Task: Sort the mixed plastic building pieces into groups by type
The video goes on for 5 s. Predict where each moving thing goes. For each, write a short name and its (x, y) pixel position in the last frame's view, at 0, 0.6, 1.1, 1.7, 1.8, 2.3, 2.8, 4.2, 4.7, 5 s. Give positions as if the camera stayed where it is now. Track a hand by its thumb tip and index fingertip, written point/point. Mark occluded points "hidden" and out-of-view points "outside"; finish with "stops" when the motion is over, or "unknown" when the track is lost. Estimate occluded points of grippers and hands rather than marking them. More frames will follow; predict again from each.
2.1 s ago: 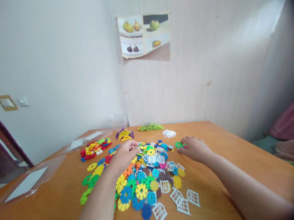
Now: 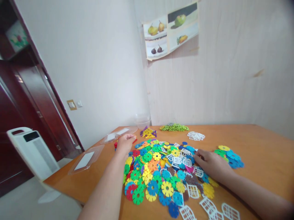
left hand: (136, 137)/(135, 138) (123, 142)/(121, 142) unknown

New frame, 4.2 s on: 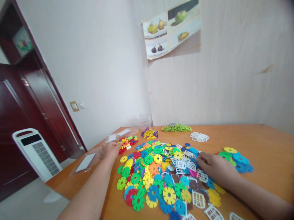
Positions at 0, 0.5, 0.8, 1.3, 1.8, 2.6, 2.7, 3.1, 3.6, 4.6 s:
right hand: (197, 159)/(202, 165) (198, 159)/(203, 165) (198, 158)/(202, 164) (194, 161)/(195, 164) (192, 158)/(182, 150) (205, 174)/(203, 170) (205, 177)/(201, 171) (201, 159)/(192, 155) (196, 162)/(186, 157) (207, 151)/(200, 147)

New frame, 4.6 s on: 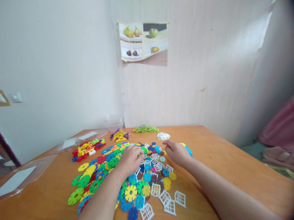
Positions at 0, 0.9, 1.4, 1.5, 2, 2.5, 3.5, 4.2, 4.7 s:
white window piece: hidden (158, 164) (160, 145) (163, 139) (162, 137) hidden hidden hidden hidden
left hand: (143, 155)/(144, 158) (137, 154)/(142, 151) (137, 152)/(140, 150) (137, 152)/(140, 150) (136, 151)/(139, 151) (136, 152)/(139, 151) (137, 152)/(140, 152) (141, 153)/(143, 151) (141, 154)/(143, 153)
right hand: (167, 149)/(163, 145) (159, 169)/(160, 164) (162, 144)/(164, 146) (164, 138)/(165, 141) (162, 134)/(163, 135) (159, 145)/(160, 146) (153, 154)/(156, 152) (153, 163)/(155, 159) (160, 137)/(161, 138)

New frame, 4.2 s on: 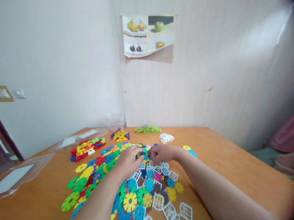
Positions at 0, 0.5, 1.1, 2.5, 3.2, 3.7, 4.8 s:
left hand: (143, 156)/(145, 153) (143, 156)/(144, 155) (142, 156)/(144, 155) (139, 156)/(143, 150) (139, 157)/(143, 153) (137, 152)/(140, 151) (147, 160)/(149, 160)
right hand: (155, 166)/(157, 162) (163, 139)/(164, 140) (166, 140)/(166, 138) (148, 150)/(144, 146) (162, 158)/(165, 158) (162, 159)/(160, 157) (159, 148)/(161, 149)

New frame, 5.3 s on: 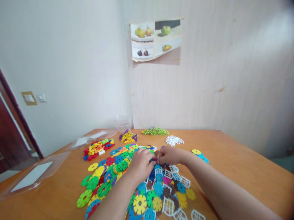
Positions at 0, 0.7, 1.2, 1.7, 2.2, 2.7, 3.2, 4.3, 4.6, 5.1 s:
purple connector piece: (155, 159) (122, 133) hidden hidden hidden hidden hidden hidden hidden hidden
purple branched connector piece: (158, 160) (160, 146) (137, 138) (130, 138) (133, 138) (133, 138) (133, 138) (133, 138) hidden hidden
green snowflake disc: hidden hidden hidden hidden hidden hidden hidden (177, 144) (194, 154) (191, 157)
left hand: (156, 162)/(157, 162) (118, 137)/(118, 137) (110, 141)/(111, 141) (112, 141)/(113, 141) (115, 140)/(116, 141) (129, 140)/(130, 142) (137, 143)/(138, 146) (145, 153)/(147, 153) (142, 152)/(145, 152) (142, 155)/(147, 150)
right hand: (161, 164)/(163, 164) (164, 146)/(161, 144) (141, 137)/(140, 138) (129, 140)/(130, 138) (135, 138)/(136, 137) (148, 152)/(147, 156) (156, 159)/(156, 157) (176, 141)/(177, 143) (192, 149)/(194, 150) (183, 153)/(184, 153)

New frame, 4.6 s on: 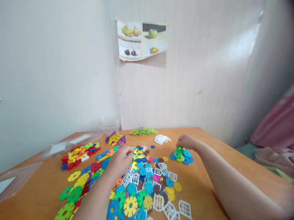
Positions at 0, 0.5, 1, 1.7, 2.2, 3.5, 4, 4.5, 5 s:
white window piece: hidden (162, 166) (160, 166) (157, 164) (156, 160) (156, 160) (158, 155) (158, 150) (160, 142)
left hand: (131, 154)/(134, 153) (131, 157)/(136, 151) (131, 160)/(137, 157) (131, 159)/(134, 159) stops
right hand: (178, 146)/(180, 147) (170, 150)/(172, 150) (161, 173)/(160, 163) (156, 164)/(158, 162) (160, 159)/(156, 157) (158, 159)/(160, 157) (158, 156)/(161, 156) (159, 150)/(160, 149) (161, 143)/(161, 143)

